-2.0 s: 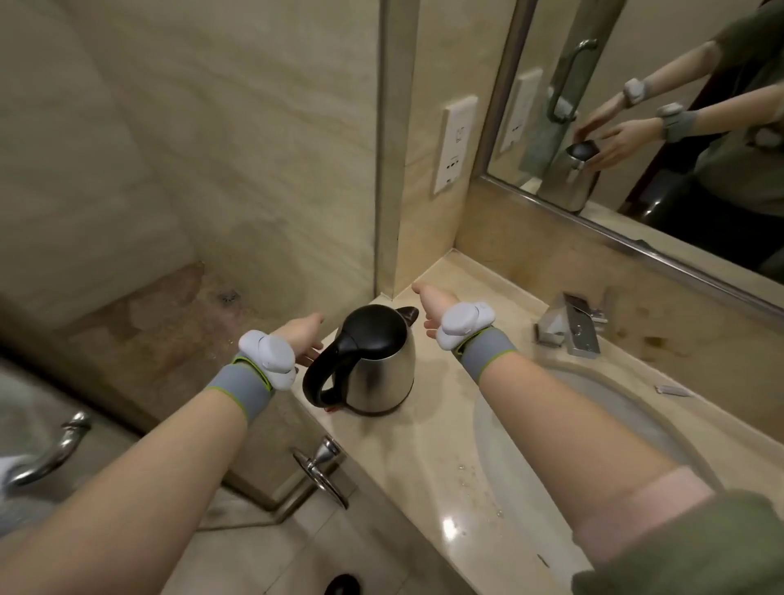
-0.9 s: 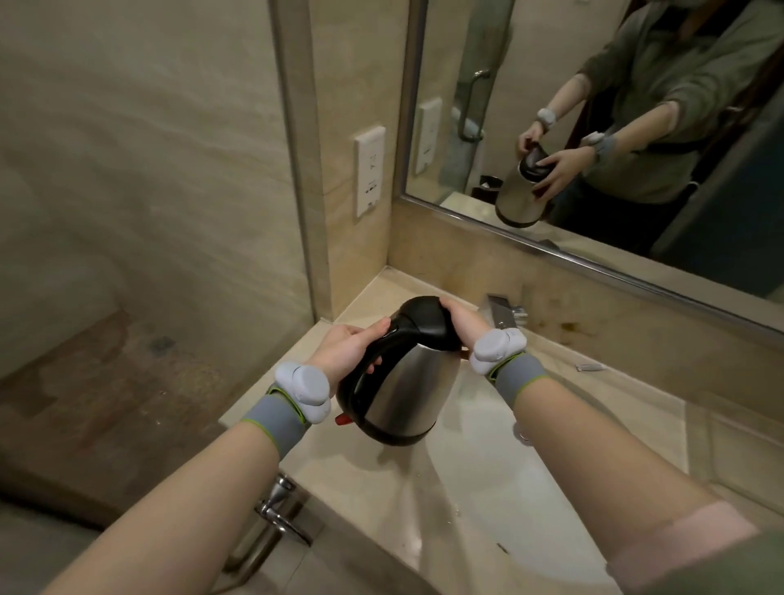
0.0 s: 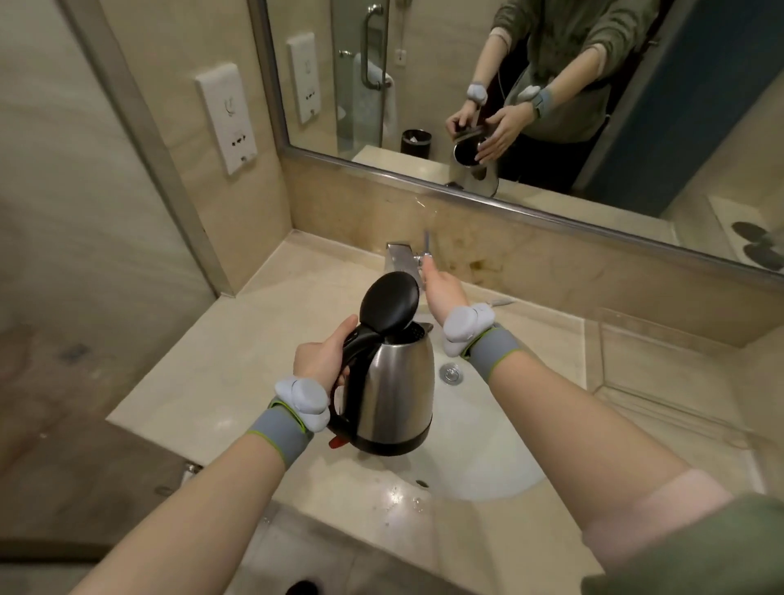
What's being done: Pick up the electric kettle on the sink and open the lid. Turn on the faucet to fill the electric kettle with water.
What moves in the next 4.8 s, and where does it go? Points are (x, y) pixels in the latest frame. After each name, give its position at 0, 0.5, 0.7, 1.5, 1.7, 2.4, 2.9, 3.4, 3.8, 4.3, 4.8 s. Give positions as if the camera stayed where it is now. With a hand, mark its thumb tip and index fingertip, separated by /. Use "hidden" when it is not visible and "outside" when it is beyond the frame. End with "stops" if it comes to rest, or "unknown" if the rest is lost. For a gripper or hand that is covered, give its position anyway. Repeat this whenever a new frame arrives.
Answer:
stainless steel electric kettle with black lid and handle: (391, 383) (400, 358) (395, 348) (396, 334) (395, 333) (395, 339) (399, 352) stops
left hand: (358, 318)/(353, 357) (366, 306)/(365, 337) (363, 297)/(361, 327) (369, 286)/(367, 316) (369, 286)/(367, 314) (366, 294)/(364, 320) (363, 310)/(361, 334) (372, 316)/(369, 332) (369, 317)/(368, 331) stops
right hand: (426, 257)/(408, 285) (437, 267)/(438, 276) (429, 249)/(437, 257) (426, 238)/(425, 257) (429, 239)/(431, 255) (443, 247)/(432, 272) (435, 292)/(424, 314) (439, 297)/(427, 315) stops

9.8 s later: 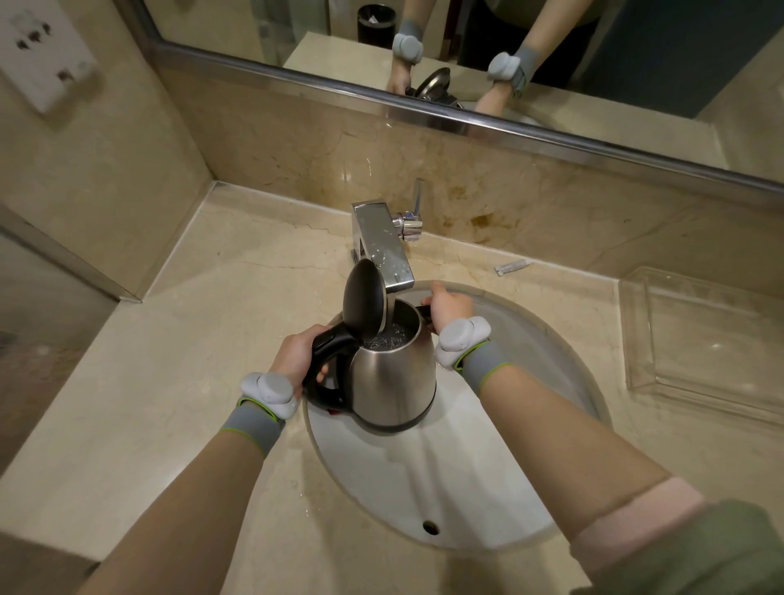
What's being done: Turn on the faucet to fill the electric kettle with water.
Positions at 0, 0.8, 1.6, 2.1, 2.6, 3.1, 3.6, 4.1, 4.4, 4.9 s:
right hand: (432, 289)/(415, 304) (431, 290)/(413, 305) (435, 285)/(424, 305) (433, 241)/(426, 267) (416, 177)/(410, 205) (411, 167)/(415, 184) (408, 166)/(411, 183) (404, 166)/(408, 183) (397, 170)/(404, 177) (419, 277)/(421, 304)

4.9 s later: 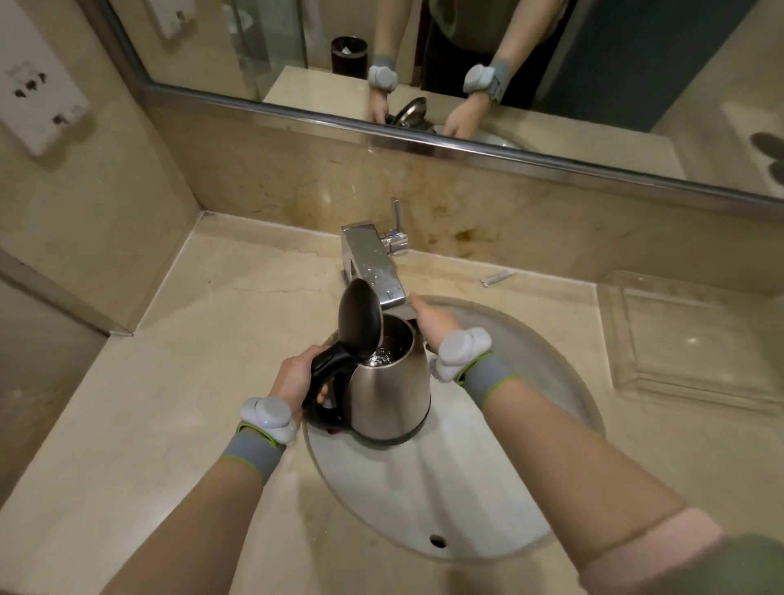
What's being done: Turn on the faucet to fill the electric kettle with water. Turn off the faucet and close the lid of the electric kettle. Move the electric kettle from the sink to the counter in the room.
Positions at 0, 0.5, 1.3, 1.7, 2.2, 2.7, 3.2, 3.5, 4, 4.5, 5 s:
stainless steel electric kettle with black lid and handle: (382, 379) (407, 403) (237, 471) (111, 491) (103, 492) (123, 474) (128, 466) (20, 469) hidden hidden hidden
left hand: (326, 351)/(332, 367) (343, 373)/(352, 395) (132, 446)/(147, 496) outside outside outside/(27, 525) outside/(17, 483) outside unknown
right hand: (409, 292)/(412, 319) (427, 298)/(434, 323) (192, 333)/(248, 324) (60, 350)/(114, 360) outside/(117, 340) (96, 370)/(159, 351) (134, 360)/(155, 367) (63, 313)/(48, 363) unknown

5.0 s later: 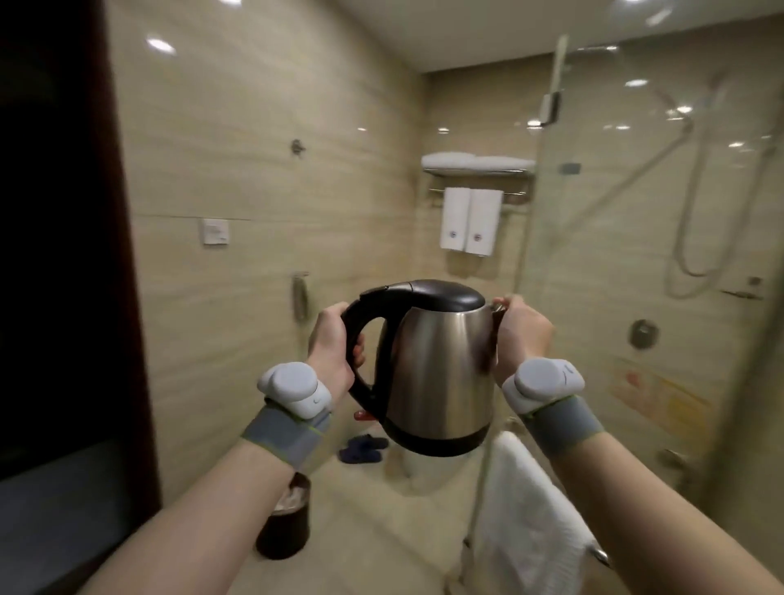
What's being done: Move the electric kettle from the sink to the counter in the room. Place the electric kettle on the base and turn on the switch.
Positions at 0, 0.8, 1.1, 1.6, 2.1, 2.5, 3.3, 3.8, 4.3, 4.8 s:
stainless steel electric kettle with black lid and handle: (432, 367) (18, 291) outside outside outside outside outside outside outside outside
left hand: (353, 313)/(354, 323) outside outside outside outside outside outside outside outside outside
right hand: (502, 304)/(484, 312) (71, 225)/(66, 251) outside outside outside outside outside outside outside outside

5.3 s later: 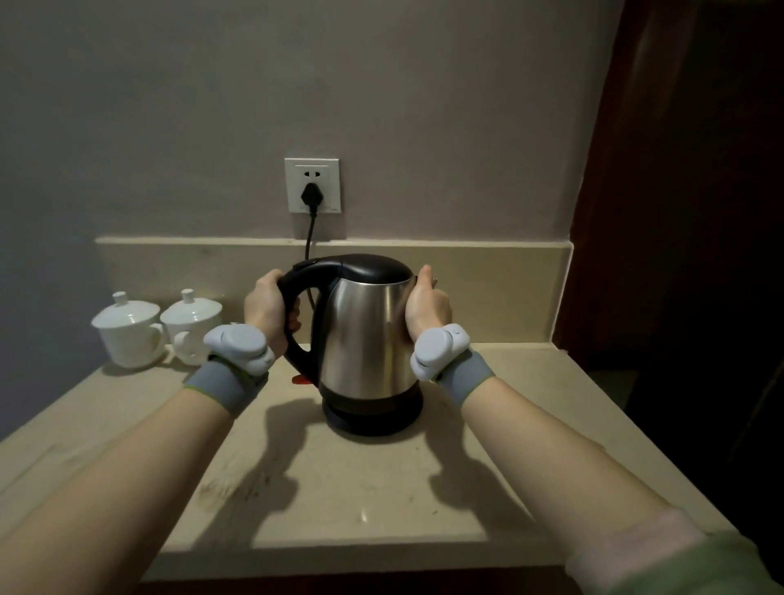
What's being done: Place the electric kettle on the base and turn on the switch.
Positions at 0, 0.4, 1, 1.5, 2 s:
left hand: (286, 279)/(299, 289) (279, 291)/(295, 299) (288, 295)/(301, 306) (281, 301)/(304, 312) (299, 387)/(300, 394)
right hand: (428, 267)/(411, 295) (423, 272)/(405, 302) (427, 277)/(414, 305) (428, 281)/(414, 308) (435, 281)/(424, 305)

